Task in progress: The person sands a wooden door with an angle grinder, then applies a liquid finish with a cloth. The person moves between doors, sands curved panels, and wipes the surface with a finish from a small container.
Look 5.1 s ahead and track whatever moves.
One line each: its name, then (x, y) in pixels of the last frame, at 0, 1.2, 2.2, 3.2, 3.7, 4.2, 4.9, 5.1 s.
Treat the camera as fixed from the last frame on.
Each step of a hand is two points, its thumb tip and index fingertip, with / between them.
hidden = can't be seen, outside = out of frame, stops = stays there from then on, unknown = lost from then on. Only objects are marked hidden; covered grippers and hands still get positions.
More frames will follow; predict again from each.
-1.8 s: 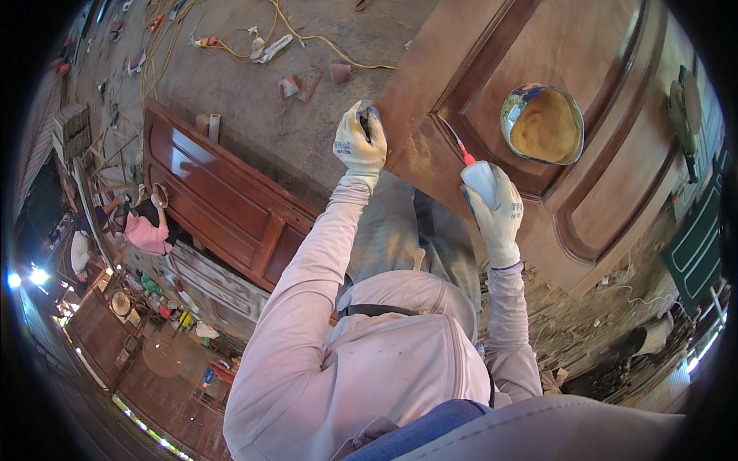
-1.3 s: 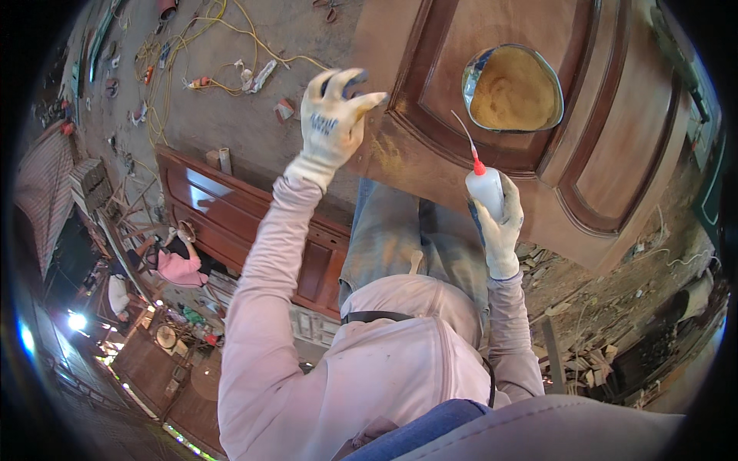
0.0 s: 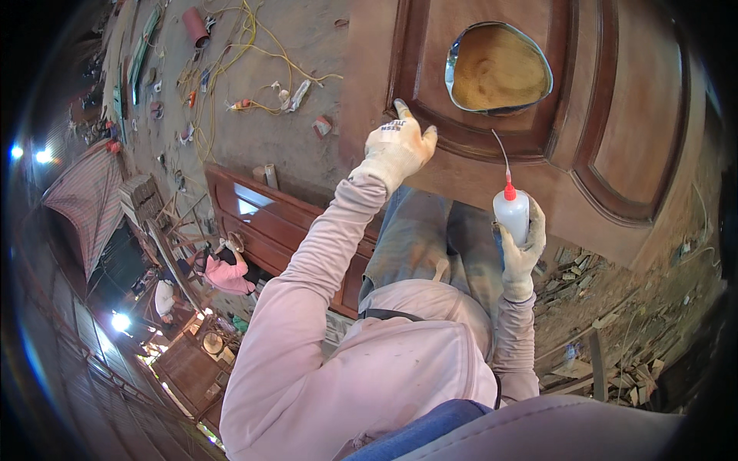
white squeeze bottle with red nozzle: (512, 214) (514, 203) (475, 178) (490, 200) (479, 187) (461, 167) stops
left hand: (429, 128)/(393, 101) (453, 101)/(458, 119) (396, 168)/(387, 151) (391, 98)/(408, 92) (393, 120)/(409, 110) (342, 159)/(324, 146) (357, 150)/(335, 138) (357, 150)/(335, 138)
right hand: (496, 225)/(523, 196) (499, 216)/(524, 181) (465, 191)/(480, 156) (474, 214)/(498, 179) (465, 201)/(488, 167) (448, 178)/(470, 148) (444, 174)/(465, 144) unknown

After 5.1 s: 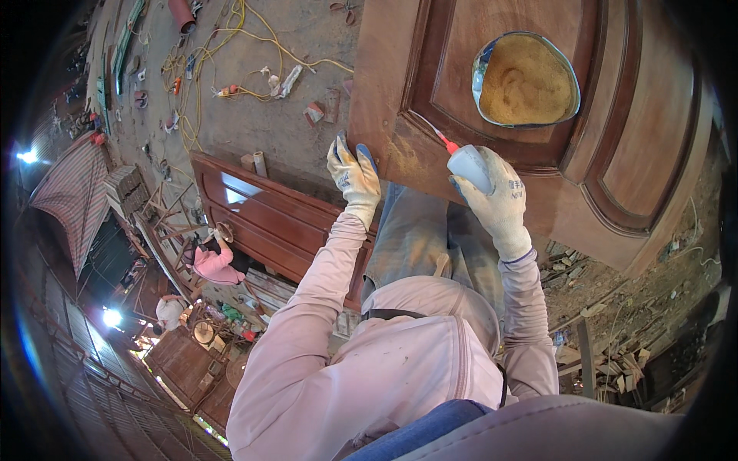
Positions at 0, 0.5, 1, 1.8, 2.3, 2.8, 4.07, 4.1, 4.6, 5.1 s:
white squeeze bottle with red nozzle: (470, 169) (470, 170) (470, 171) (469, 171) (473, 170) (471, 168) (479, 188) (483, 193) (518, 265) (568, 281)
left hand: (361, 147)/(338, 134) (362, 146)/(339, 134) (362, 147)/(339, 134) (362, 147)/(339, 135) (363, 146)/(339, 135) (363, 147)/(339, 134) (364, 133)/(326, 119) (371, 129)/(334, 110) (516, 102)/(517, 83) (492, 74)/(497, 64)

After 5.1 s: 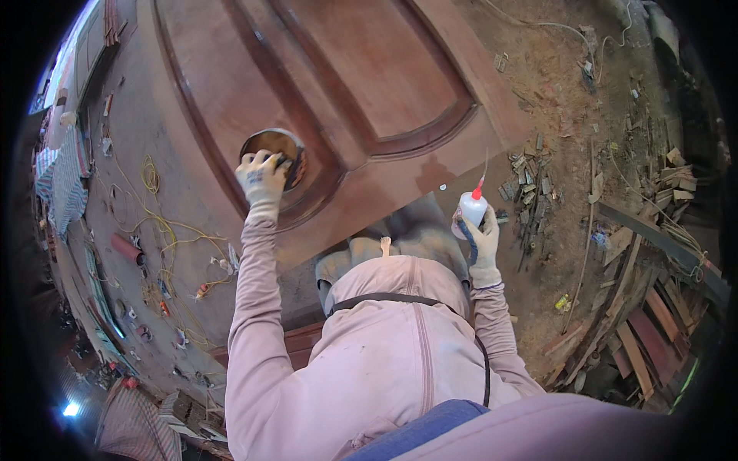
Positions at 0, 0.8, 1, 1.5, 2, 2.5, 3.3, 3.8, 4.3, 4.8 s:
white squeeze bottle with red nozzle: (472, 210) (525, 176) (527, 173) (535, 171) (536, 179) (528, 177) (531, 171) (531, 172) (532, 179) (528, 172)
left hand: (282, 166)/(279, 158) (247, 181)/(240, 185) (249, 175)/(242, 181) (422, 130)/(421, 124) (462, 120)/(463, 113) (477, 142)/(459, 106) (488, 153)/(467, 116) (498, 169)/(486, 133) (481, 181)/(461, 138) (488, 157)/(469, 119)
right hand: (460, 218)/(471, 200) (518, 179)/(524, 166) (520, 177)/(525, 163) (527, 174)/(532, 162) (528, 181)/(532, 170) (521, 180)/(524, 168) (524, 175)/(528, 163) (522, 177)/(527, 163) (523, 184)/(529, 170) (520, 178)/(526, 163)

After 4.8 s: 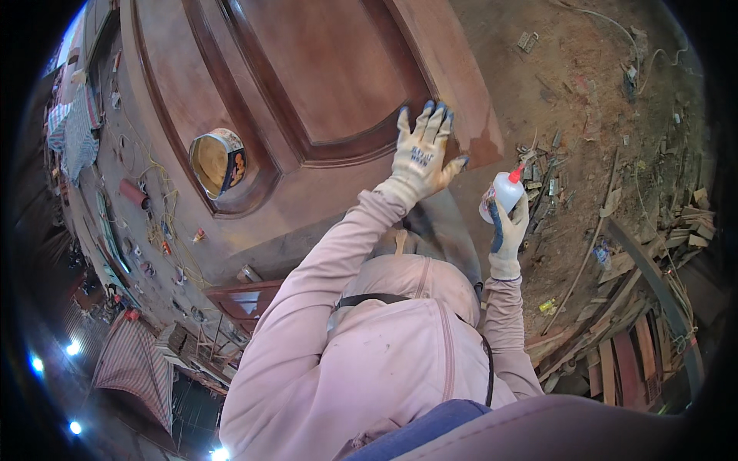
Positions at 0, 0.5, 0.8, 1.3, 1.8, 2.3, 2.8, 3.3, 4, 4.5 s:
white squeeze bottle with red nozzle: (504, 195) (498, 199) (499, 202) (504, 201) (505, 197) (501, 199) (496, 193) (494, 191) (488, 191) (486, 190)
left hand: (457, 167)/(443, 119) (458, 163)/(444, 119) (459, 180)/(445, 133) (446, 167)/(441, 125) (443, 198)/(457, 160) (455, 154)/(451, 111) (446, 159)/(443, 123) (447, 148)/(444, 119) (427, 123)/(439, 106) (423, 130)/(440, 114)
right hand: (490, 201)/(506, 182) (484, 203)/(500, 183) (486, 207)/(502, 188) (490, 207)/(506, 187) (490, 203)/(506, 183) (486, 204)/(503, 185) (482, 201)/(499, 178) (480, 199)/(497, 178) (476, 198)/(493, 177) (474, 197)/(491, 176)

